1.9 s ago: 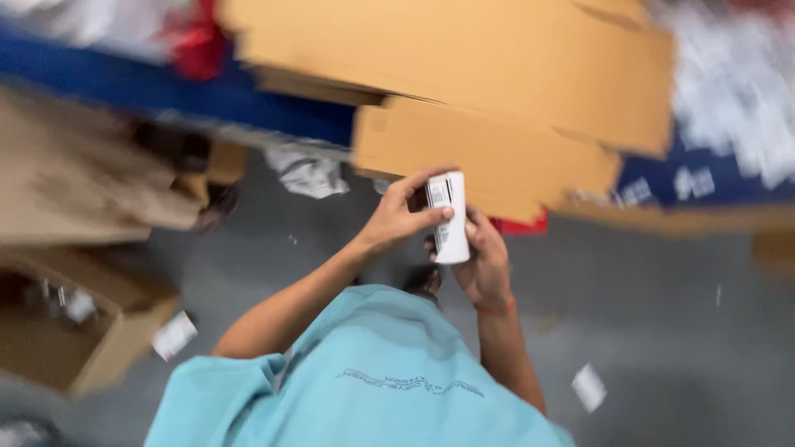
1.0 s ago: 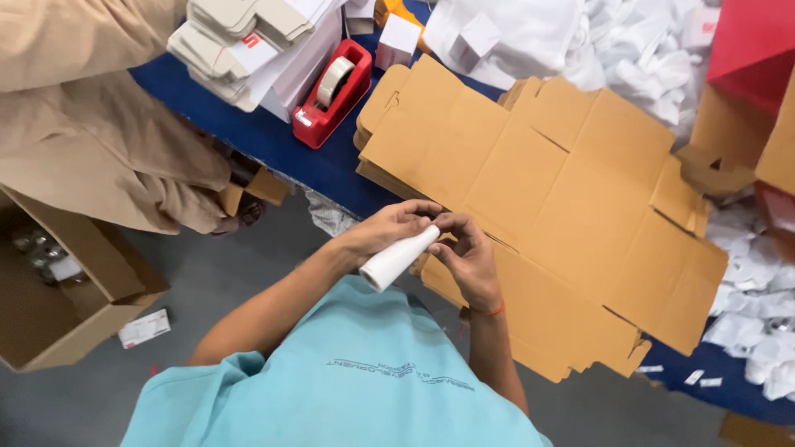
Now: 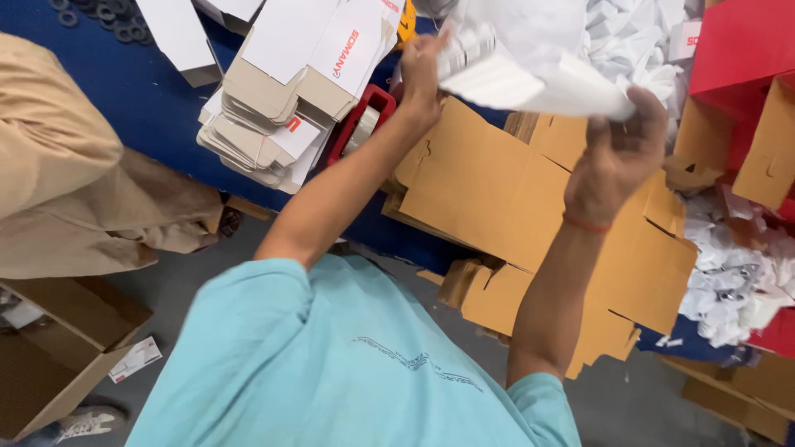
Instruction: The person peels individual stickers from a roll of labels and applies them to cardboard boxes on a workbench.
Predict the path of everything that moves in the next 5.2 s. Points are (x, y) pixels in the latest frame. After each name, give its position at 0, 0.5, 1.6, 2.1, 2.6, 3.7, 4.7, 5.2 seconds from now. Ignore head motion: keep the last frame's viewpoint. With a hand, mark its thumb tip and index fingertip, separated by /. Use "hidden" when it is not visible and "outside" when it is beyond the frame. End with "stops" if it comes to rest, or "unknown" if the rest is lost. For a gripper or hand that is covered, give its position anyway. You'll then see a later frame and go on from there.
roll of white printed labels: (522, 77) (532, 85) (472, 127) (462, 135) (483, 140) (449, 158) hidden hidden
yellow tape gun: (405, 25) (405, 25) (405, 25) outside outside (595, 350) outside outside
left hand: (444, 38)/(439, 41) (442, 118)/(428, 82) (462, 191)/(455, 185) (451, 188)/(456, 180) (455, 196)/(464, 188) (430, 193)/(425, 189) (445, 264)/(421, 258) (695, 356)/(728, 355)
right hand: (588, 119)/(627, 100) (555, 110)/(578, 92) (462, 50)/(474, 29) (391, 19)/(410, 6) outside (637, 391)/(622, 356) outside outside

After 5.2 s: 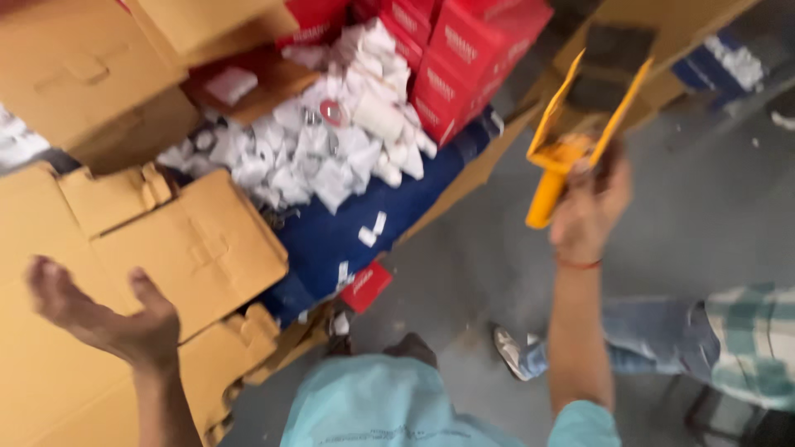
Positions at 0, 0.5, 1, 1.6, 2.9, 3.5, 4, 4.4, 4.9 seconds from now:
left hand: (124, 278)/(48, 280) (295, 278)/(240, 279) (304, 320)/(249, 335) outside outside outside outside outside outside
right hand: (580, 161)/(603, 129) outside outside (429, 59)/(427, 50) outside outside outside outside outside

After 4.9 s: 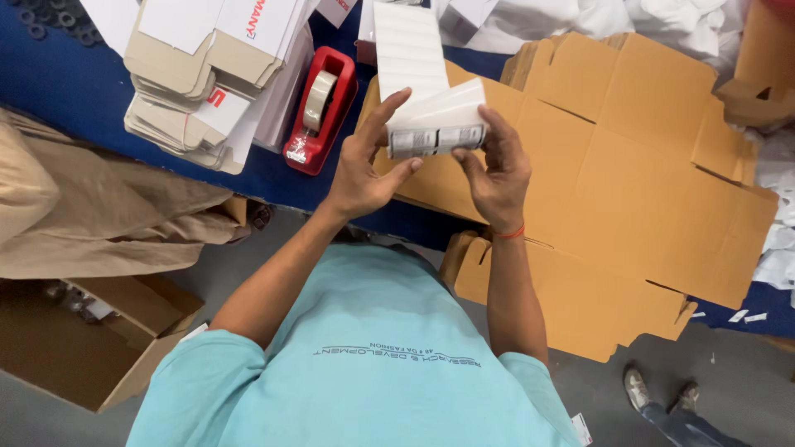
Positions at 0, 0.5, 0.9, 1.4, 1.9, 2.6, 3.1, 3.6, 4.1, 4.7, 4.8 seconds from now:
roll of white printed labels: (432, 118) (427, 125) (429, 127) (429, 130) (426, 132) (395, 98) (372, 98) (373, 95) (370, 91) (393, 78) (398, 74)
flat red and brown cardboard box: (586, 180) (586, 180) (586, 180) (586, 180) (586, 180) (586, 180) (586, 180) (586, 180) (583, 188) (689, 210) (680, 208)
small QR code sticker: hidden hidden hidden hidden (450, 164) (467, 158) (438, 146) (438, 141) (445, 147) hidden hidden
left hand: (418, 163)/(407, 90) (428, 171)/(438, 136) (426, 165)/(439, 143) (424, 164)/(440, 142) (426, 167)/(438, 140) (397, 133)/(342, 73) (376, 132)/(305, 78) (376, 127)/(308, 68) (390, 119)/(326, 65) (399, 123)/(338, 71) (403, 126)/(345, 71)
right hand: (454, 151)/(482, 108) (460, 158)/(474, 139) (470, 158)/(474, 151) (469, 160)/(477, 155) (468, 160)/(475, 158) (485, 146)/(485, 140) (447, 140)/(447, 121) (432, 168)/(450, 127) (394, 209)/(381, 177) (683, 252)/(720, 265) (664, 244)/(696, 249)

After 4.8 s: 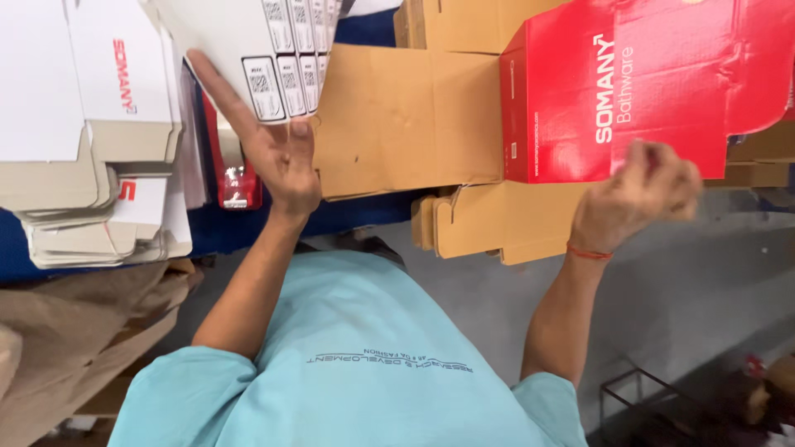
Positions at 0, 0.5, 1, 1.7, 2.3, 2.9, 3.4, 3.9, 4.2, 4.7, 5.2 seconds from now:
roll of white printed labels: (271, 60) (313, 81) (336, 93) (324, 120) (314, 122) (304, 100) (277, 113) (283, 114) (282, 118) (268, 126) (270, 93)
flat red and brown cardboard box: (609, 99) (601, 126) (596, 127) (587, 133) stops
flat red and brown cardboard box: (410, 118) (410, 118) (410, 118) (410, 118) (410, 118) (410, 118) (410, 118) (410, 118) (410, 118) (465, 133) (650, 109)
small QR code sticker: hidden hidden hidden hidden hidden (384, 144) (347, 141) (353, 137) (346, 144) (362, 152) hidden
left hand: (302, 121)/(205, 75) (311, 123)/(224, 85) (343, 132)/(315, 86) (369, 153)/(358, 124) (350, 153)/(362, 137) (339, 148)/(269, 99) (326, 144)/(236, 111) (332, 148)/(242, 120) (321, 144)/(243, 117) (303, 139)/(249, 125) (313, 118)/(226, 117)
right hand: (608, 153)/(637, 148) (578, 162)/(604, 133) (564, 156)/(581, 129) (376, 133)/(370, 125) (378, 147)/(376, 140) (412, 122)/(408, 118) (361, 124)/(361, 113) (355, 106)/(357, 89) (372, 157)/(367, 126) (337, 210)/(315, 182) (729, 187)/(756, 184)

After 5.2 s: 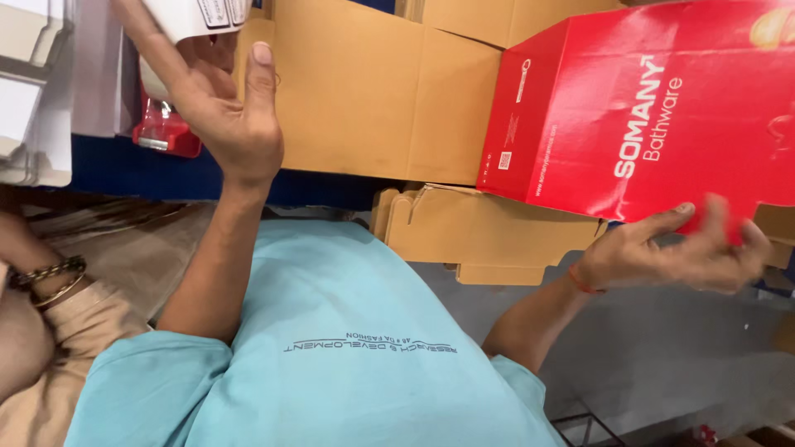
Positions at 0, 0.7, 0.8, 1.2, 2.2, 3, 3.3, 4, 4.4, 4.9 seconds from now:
roll of white printed labels: (205, 17) (268, 11) outside outside (284, 58) (297, 63) (323, 55) (323, 60) (324, 68) (329, 67)
flat red and brown cardboard box: (627, 118) (589, 128) (580, 134) (584, 131) (598, 139) stops
left hand: (261, 63)/(140, 32) (313, 63)/(203, 9) (306, 63)/outside (280, 72)/outside (293, 100)/(273, 46) (310, 104)/(297, 62) (343, 107)/(329, 60) (336, 110)/(320, 66) (342, 120)/(329, 77) (346, 116)/(330, 71)
right hand: (694, 207)/(720, 207) (564, 153)/(595, 121) (555, 147)/(582, 119) (548, 140)/(582, 114) (358, 48)/(357, 25) outside outside outside outside outside

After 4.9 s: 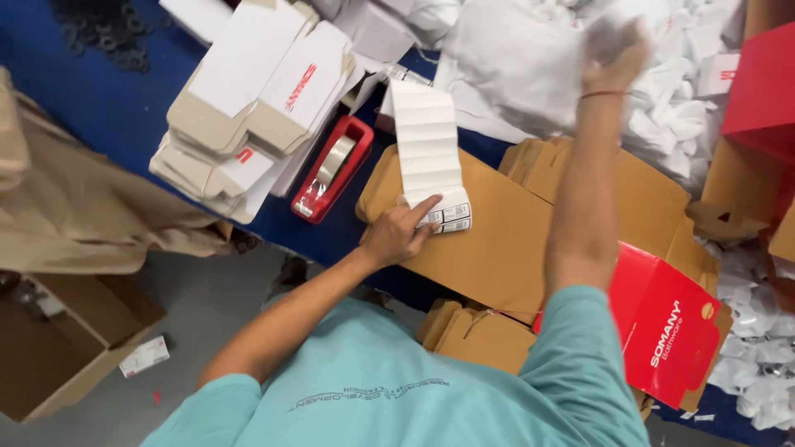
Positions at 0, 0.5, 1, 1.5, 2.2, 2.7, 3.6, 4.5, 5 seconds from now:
roll of white printed labels: (437, 192) (415, 83) outside (451, 150) (443, 171) (428, 170) (419, 178) (424, 181) (417, 150)
small QR code sticker: hidden hidden hidden hidden hidden hidden hidden (455, 197) (518, 201)
small white carton: (611, 35) (668, 26) (668, 26) hidden hidden hidden hidden hidden hidden
small white carton: (386, 109) (424, 102) (462, 95) (716, 7) hidden hidden hidden hidden hidden
left hand: (436, 227)/(438, 195) (407, 90)/(375, 43) (405, 62)/(314, 14) (445, 183)/(431, 128) (438, 197)/(448, 163) (438, 198)/(452, 175) (437, 208)/(453, 194) (442, 208)/(450, 185) (408, 156)/(408, 119)
right hand: (642, 19)/(634, 24) (439, 136)/(439, 123) (463, 106)/(481, 90) (686, 28)/(705, 26) (472, 188)/(481, 169) (459, 193)/(461, 185) (461, 208)/(457, 207) (461, 203)/(456, 199) (515, 192)/(521, 201)

